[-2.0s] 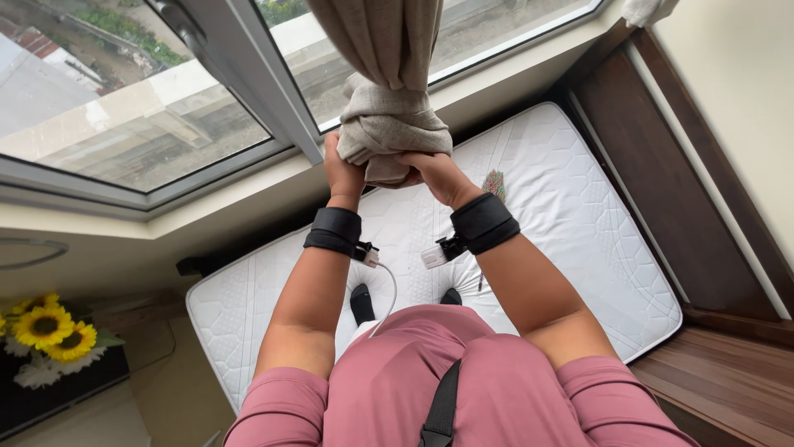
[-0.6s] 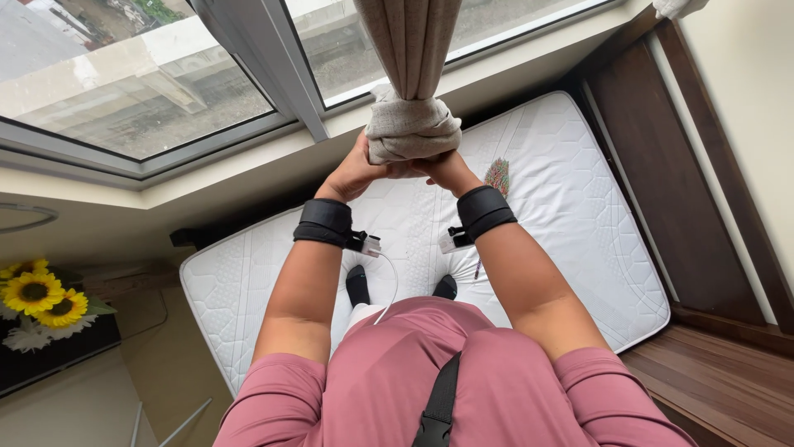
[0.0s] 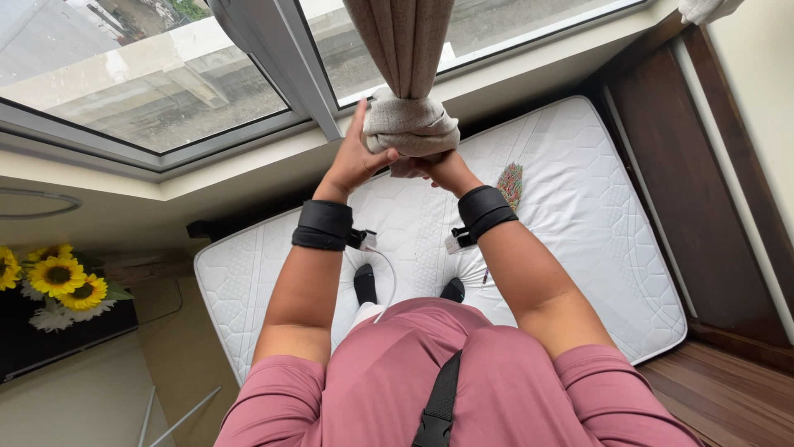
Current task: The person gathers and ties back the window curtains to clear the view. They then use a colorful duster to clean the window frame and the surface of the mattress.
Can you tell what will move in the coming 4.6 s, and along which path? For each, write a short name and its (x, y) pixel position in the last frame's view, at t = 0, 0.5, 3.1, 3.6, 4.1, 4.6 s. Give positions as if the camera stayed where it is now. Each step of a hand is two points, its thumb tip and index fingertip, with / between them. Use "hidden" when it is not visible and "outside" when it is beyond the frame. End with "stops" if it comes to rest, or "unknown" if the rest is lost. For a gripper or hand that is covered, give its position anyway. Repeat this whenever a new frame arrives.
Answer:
beige knotted curtain: (408, 79) (395, 61) outside outside outside (291, 3)
left hand: (399, 153)/(373, 101) (413, 89)/(406, 92) outside outside (395, 25)/outside (368, 85)/(350, 42)
right hand: (408, 161)/(414, 142) (410, 177)/(417, 159) unknown

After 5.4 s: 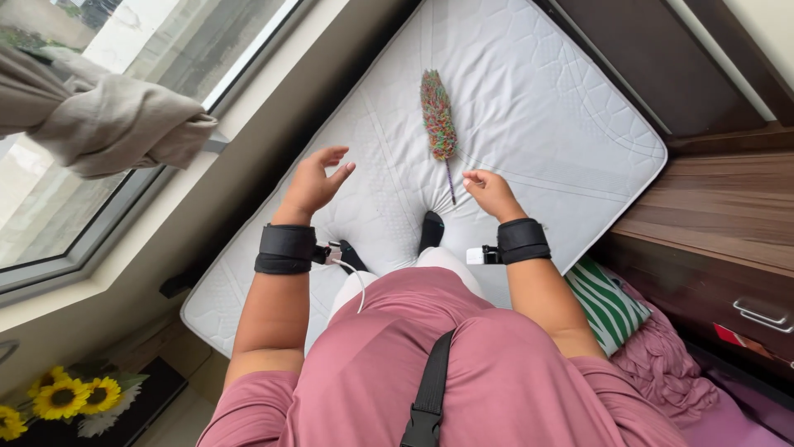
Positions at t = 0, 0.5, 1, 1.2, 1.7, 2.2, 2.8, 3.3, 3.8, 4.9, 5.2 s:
beige knotted curtain: (87, 114) (87, 114) (87, 114) (87, 114) (87, 114) (87, 114) (87, 114) (87, 114) (87, 114) (87, 114) (103, 45)
multicolored fluffy duster: (438, 124) (438, 124) (438, 124) (438, 124) (448, 129) (447, 118) (390, 29) outside outside outside outside
left hand: (352, 167)/(345, 150) (385, 159)/(374, 149) (406, 158)/(400, 156) (418, 159)/(413, 160) (439, 187)/(428, 179) (448, 182)/(436, 183) (439, 116)/(432, 112) (343, 88)/(336, 76) (293, 100)/(285, 92) (247, 71)/(204, 63) (178, 35)/(118, 41)
right hand: (464, 182)/(462, 174) (476, 186)/(474, 180) (474, 183)/(472, 183) (462, 182)/(461, 186) (451, 193)/(454, 186) (450, 176)/(448, 172) (444, 132)/(435, 135) outside outside outside outside

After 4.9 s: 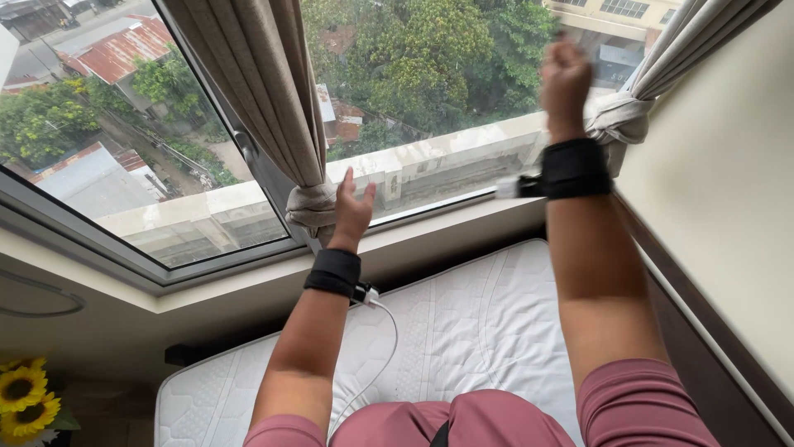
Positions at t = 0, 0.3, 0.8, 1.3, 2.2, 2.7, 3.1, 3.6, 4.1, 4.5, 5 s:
beige knotted curtain: (275, 114) (279, 128) (261, 138) (262, 147) (306, 140) (285, 277) stops
multicolored fluffy duster: (558, 25) (414, 45) (367, 115) (404, 98) (491, 104) (527, 98) (486, 83) (604, 28) (656, 18) (716, 11) (608, 37)
left hand: (374, 186)/(349, 168) (348, 148)/(312, 133) (326, 142)/(277, 131) (324, 144)/(280, 133) (369, 159)/(334, 145) (440, 195)/(420, 184) (473, 229)/(457, 223) (471, 226)/(459, 222) (489, 176)/(446, 158) stops
right hand: (553, 49)/(544, 51) (456, 96)/(454, 78) (434, 174)/(428, 161) (476, 114)/(469, 99) (494, 142)/(493, 119) (526, 182)/(520, 187) (542, 174)/(543, 164) (606, 96)/(604, 88) (638, 102)/(636, 91) (693, 93)/(691, 83) (656, 117)/(659, 104)

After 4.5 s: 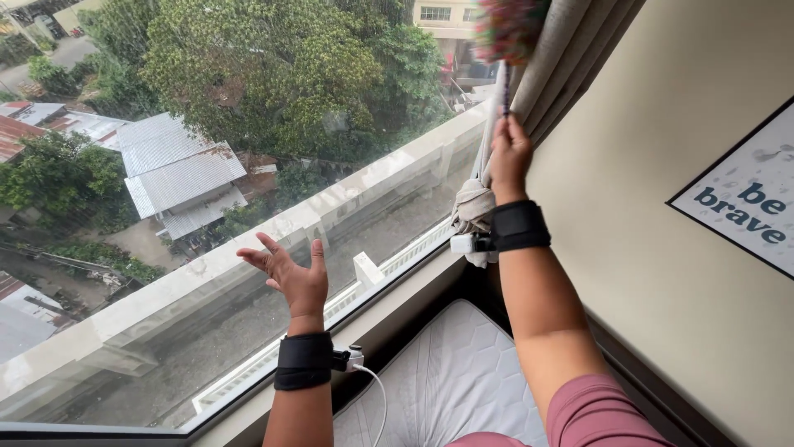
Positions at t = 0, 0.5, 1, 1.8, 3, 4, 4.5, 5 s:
multicolored fluffy duster: (509, 31) (415, 71) (437, 131) (403, 166) (391, 197) (404, 190) (310, 219) (429, 154)
left hand: (319, 241)/(255, 234) (318, 241)/(256, 231) (335, 266)/(297, 252) (323, 301)/(298, 294) (333, 310)/(318, 307) (344, 303)/(332, 300) (343, 301)/(335, 298) (354, 291)/(345, 285)
right hand: (503, 119)/(500, 109) (466, 154)/(467, 139) (408, 192)/(405, 198) (372, 230)/(373, 235) (372, 258)/(373, 268) (384, 251)/(386, 258) (385, 297)/(388, 285) (424, 193)/(426, 179)

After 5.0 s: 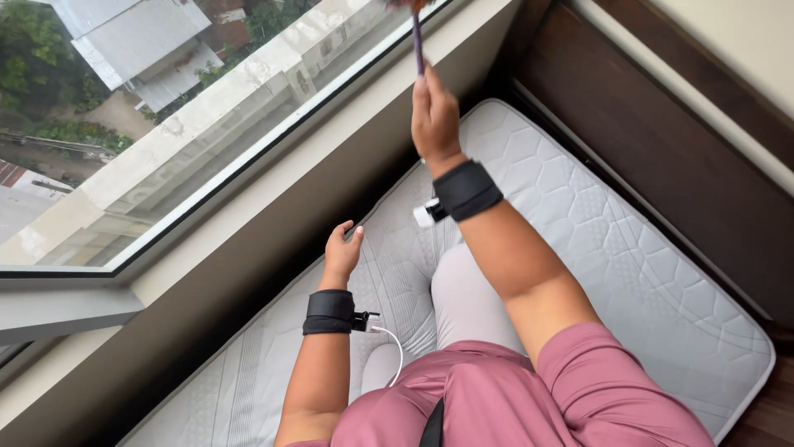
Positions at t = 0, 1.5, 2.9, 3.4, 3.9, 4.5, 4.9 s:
multicolored fluffy duster: (414, 10) (398, 155) (153, 380) (135, 380) (145, 371) (175, 350) (302, 279)
left hand: (361, 227)/(350, 220) (329, 236)/(289, 198) (297, 375)/(296, 361) (299, 382)/(294, 365) (304, 384)/(300, 369) (315, 383)/(313, 370) (323, 377)/(319, 362)
right hand: (419, 81)/(419, 56) (420, 253)/(422, 232) (264, 410)/(245, 394) (248, 428)/(228, 410) (261, 411)/(243, 394) (279, 405)/(267, 384) (347, 365)/(346, 340)

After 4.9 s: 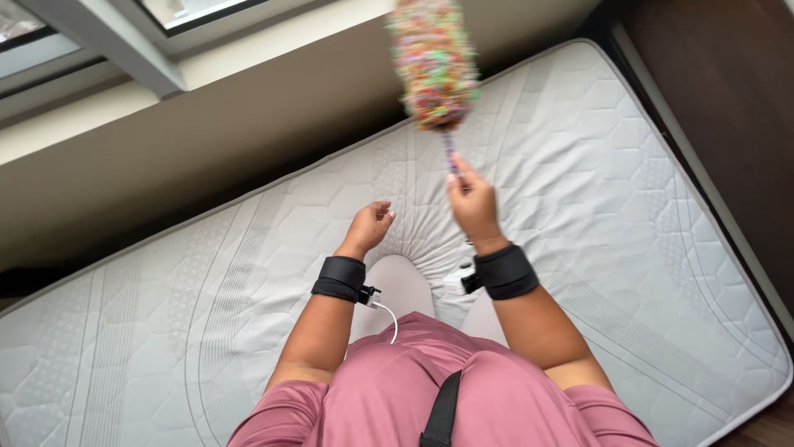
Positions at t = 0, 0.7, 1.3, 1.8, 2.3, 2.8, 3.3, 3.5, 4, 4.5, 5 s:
multicolored fluffy duster: (435, 72) (485, 86) (694, 19) outside outside outside (750, 44) outside (752, 23) outside outside
left hand: (394, 213)/(389, 203) (409, 199)/(405, 187) (480, 197)/(474, 183) (523, 179)/(514, 167) (524, 178)/(515, 167) (490, 175)/(481, 166) (484, 159)/(477, 151) (495, 154)/(489, 146) (528, 168)/(522, 155) (690, 225)/(688, 205) (765, 325)/(766, 301)
right hand: (449, 177)/(454, 154) (487, 173)/(492, 156) (636, 169)/(656, 148) (761, 63)/(762, 60) (726, 161)/(740, 146) (695, 85)/(706, 69) (642, 162)/(656, 152) (671, 111)/(686, 98) (678, 135)/(684, 127) (731, 236)/(719, 228) (743, 314)/(739, 304)

